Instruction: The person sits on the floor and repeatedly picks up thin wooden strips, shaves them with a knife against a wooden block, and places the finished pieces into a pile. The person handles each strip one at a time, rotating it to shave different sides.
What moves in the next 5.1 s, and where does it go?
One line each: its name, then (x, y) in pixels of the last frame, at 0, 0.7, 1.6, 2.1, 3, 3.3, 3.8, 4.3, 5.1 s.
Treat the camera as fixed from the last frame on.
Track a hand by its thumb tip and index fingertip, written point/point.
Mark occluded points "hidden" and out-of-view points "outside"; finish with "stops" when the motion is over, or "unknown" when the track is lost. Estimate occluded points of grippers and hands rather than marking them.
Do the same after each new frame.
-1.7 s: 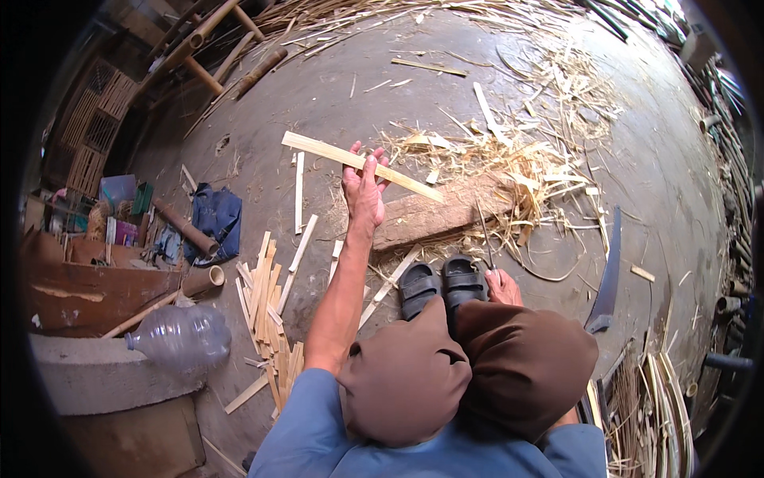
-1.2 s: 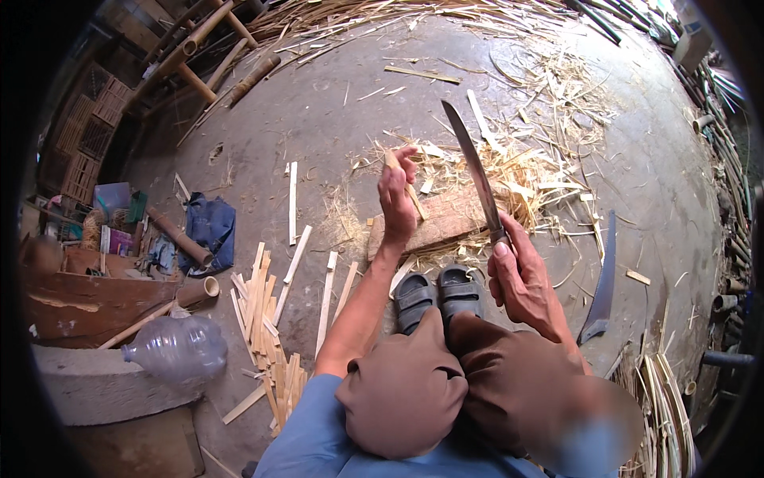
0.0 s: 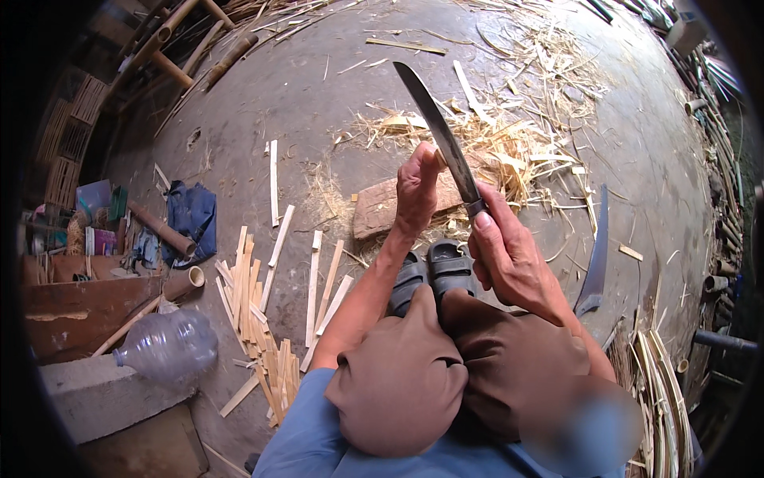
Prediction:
long knife: (444, 143) (462, 150) (429, 186) (423, 171) (449, 154) (437, 107) (483, 117) (417, 134) (408, 156)
pale bamboo strip: (434, 161) (433, 171) (415, 167) (417, 150) (445, 140) (422, 138) (427, 146) (443, 139) (404, 159)
left hand: (430, 152)/(446, 167) outside/(417, 6) (423, 141)/(415, 118) (440, 122)/(428, 112) (461, 101)/(442, 82) (422, 103)/(415, 85) (411, 108)/(408, 97) (453, 156)/(459, 127) (387, 128)/(387, 146)
right hand: (480, 221)/(471, 191) (486, 219)/(481, 182) (433, 218)/(442, 185) (433, 205)/(444, 199) (458, 179)/(465, 171) (452, 162)/(446, 137) (487, 160)/(489, 150) (440, 178)/(434, 150) (422, 216)/(424, 212)

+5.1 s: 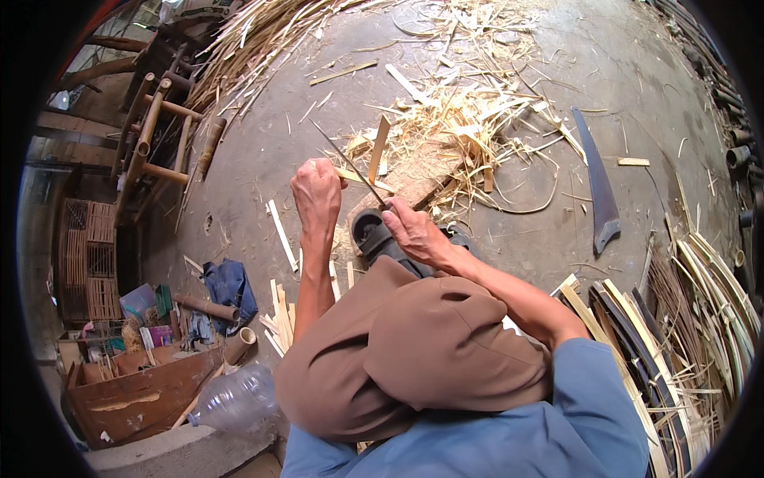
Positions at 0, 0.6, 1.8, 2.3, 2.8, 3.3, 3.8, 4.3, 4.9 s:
long knife: (355, 171) (328, 195) (397, 198) (381, 213) (414, 204) (413, 204) (415, 198) (417, 204) (390, 236)
pale bamboo strip: (349, 176) (338, 206) (339, 209) (331, 218) (334, 209) (338, 242) (305, 354) (293, 339) hidden
pale bamboo strip with node: hidden hidden hidden hidden hidden (319, 333) (319, 333) (329, 305) (368, 263)
left hand: (320, 159)/(332, 171) (314, 191)/(330, 195) (316, 191)/(332, 193) (304, 204)/(322, 204) (316, 212)/(321, 204) (301, 254)/(305, 250) (307, 372)/(296, 373) (360, 325)/(351, 327) (391, 265)/(400, 265)
right hand: (386, 215)/(391, 211) (367, 225)/(375, 219) (405, 211)/(413, 216) (402, 235)/(412, 249) (441, 224)/(455, 236) (442, 230)/(450, 243) (487, 207)/(492, 220) (499, 213)/(502, 221) (454, 232)/(456, 236)

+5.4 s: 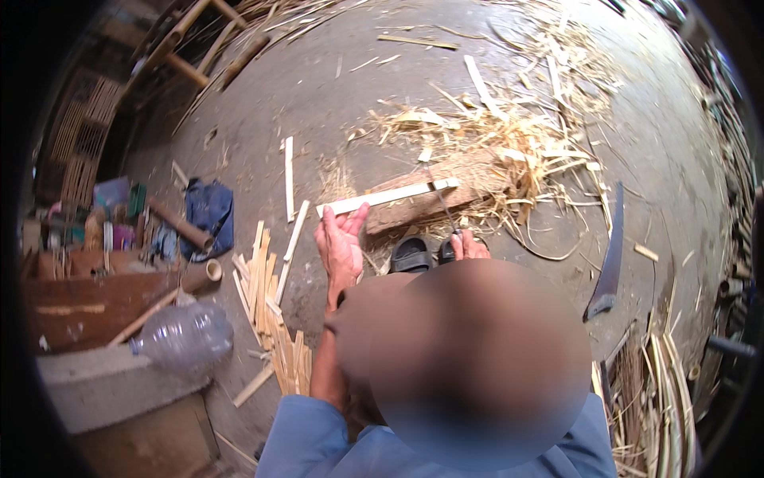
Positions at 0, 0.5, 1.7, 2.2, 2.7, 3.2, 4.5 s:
long knife: (443, 206) (401, 199) (396, 190) (474, 190) (391, 172) (463, 193) (443, 164)
pale bamboo strip with node: (387, 196) (442, 168) (435, 164) (426, 160) (453, 156) (421, 156) (401, 219)
left hand: (320, 207)/(339, 200) (362, 176)/(371, 187) (368, 162)/(363, 157) (372, 140)/(356, 153) (366, 141)/(377, 171) (345, 130)/(353, 153) (401, 259)/(408, 240)
right hand: (455, 239)/(463, 238) (422, 230)/(430, 229) (427, 227)/(432, 233) (475, 220)/(474, 239) (414, 224)/(423, 225) (470, 225)/(471, 235) (486, 187)/(483, 185)

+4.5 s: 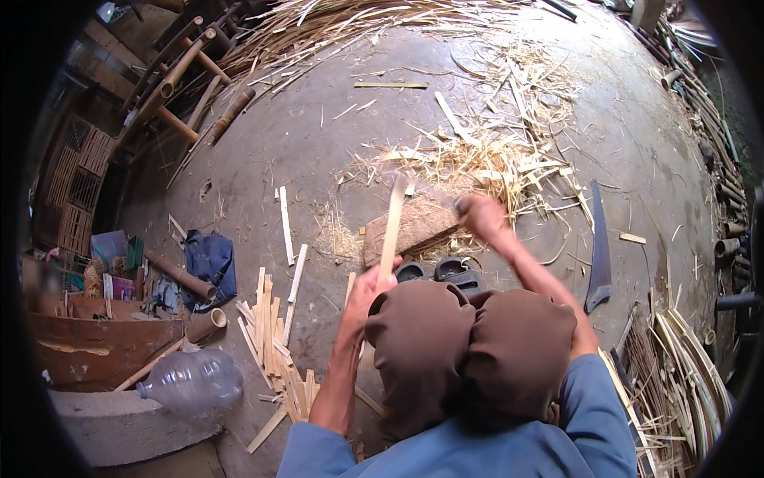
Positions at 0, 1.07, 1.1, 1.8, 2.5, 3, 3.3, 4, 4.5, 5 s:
long knife: (424, 194) (392, 228) (409, 219) (466, 205) (435, 233) (450, 201) (437, 215) (448, 199) (442, 159) (413, 154)
pale bamboo strip with node: (392, 233) (394, 237) (401, 242) (361, 190) (386, 197) (385, 200) (379, 208) (350, 189) (388, 175) (407, 177)
left hand: (397, 280)/(401, 263) (387, 289)/(385, 299) (390, 288)/(387, 299) (371, 196)/(359, 183) (324, 175)/(353, 176) (327, 156)/(343, 152) (316, 151)/(342, 156) (299, 139)/(322, 154) (399, 172)/(398, 164) (401, 176)/(416, 187)
right hand: (466, 207)/(463, 206) (456, 226)/(451, 227) (461, 222)/(457, 224) (476, 249)/(481, 256) (451, 264)/(457, 267) (448, 248)/(467, 242) (434, 257)/(450, 256) (442, 235)/(453, 233) (473, 216)/(465, 198) (457, 215)/(445, 199)

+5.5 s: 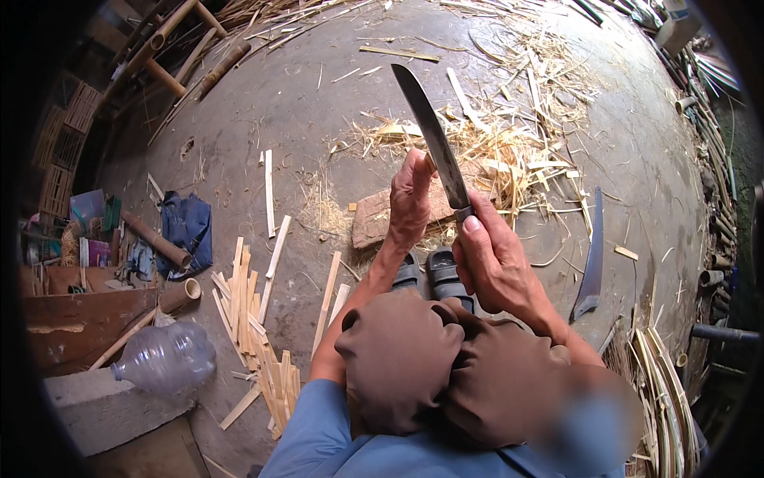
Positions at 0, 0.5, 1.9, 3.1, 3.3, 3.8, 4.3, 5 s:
long knife: (434, 141) (436, 144) (466, 162) (467, 109) (475, 118) (449, 125) (428, 183) (401, 217)
pale bamboo strip with node: (426, 165) (426, 172) (453, 180) (459, 146) (445, 149) (426, 143) (429, 138) (372, 182)
thin split bamboo slat: hidden hidden hidden (480, 133) (476, 141) (457, 146) (454, 134) (400, 180)
left hand: (421, 158)/(436, 175) (401, 155)/(427, 153) (489, 136)/(476, 132) (458, 123)/(448, 90) (444, 122)/(441, 94) (429, 113)/(431, 98) (430, 110)/(439, 99) (333, 148)/(339, 142)
right hand: (473, 222)/(457, 199) (466, 230)/(464, 193) (477, 197)/(470, 193) (469, 158)/(460, 140) (470, 159)/(468, 150) (450, 182)/(446, 170) (435, 216)/(435, 199) (404, 234)/(414, 236)

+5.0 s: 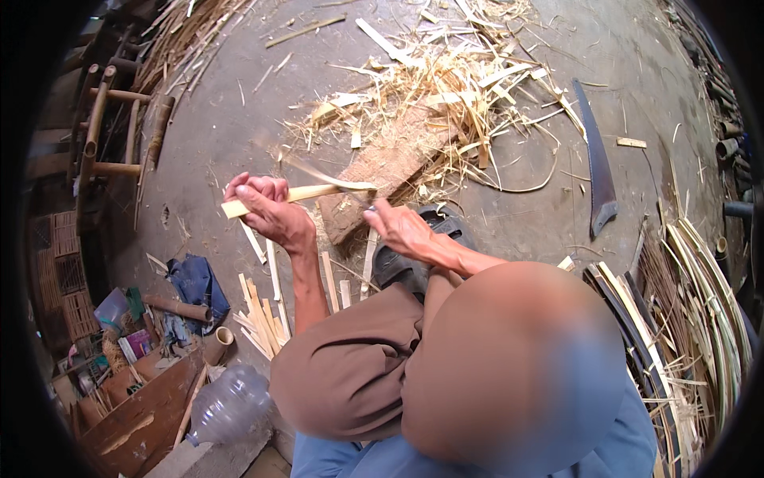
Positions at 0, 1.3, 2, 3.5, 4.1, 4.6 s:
long knife: (358, 201) (366, 173) (319, 188) (394, 197) (415, 205) (415, 205)
pale bamboo strip with node: (296, 195) (307, 204) (307, 214) (325, 249) (245, 294) hidden
thin split bamboo slat: (325, 176) (364, 114) (327, 154) (432, 94) (433, 84) (295, 189)
left hand: (240, 186)/(245, 174) (259, 219)/(259, 209) (258, 223)/(258, 212) (321, 247)/(323, 239) (253, 288)/(244, 287) (261, 168)/(279, 155)
right hand: (368, 218)/(382, 214) (382, 198)/(398, 207) (357, 229)/(376, 232) (434, 219)/(446, 216) (409, 136)/(425, 146) (405, 218)/(391, 198)

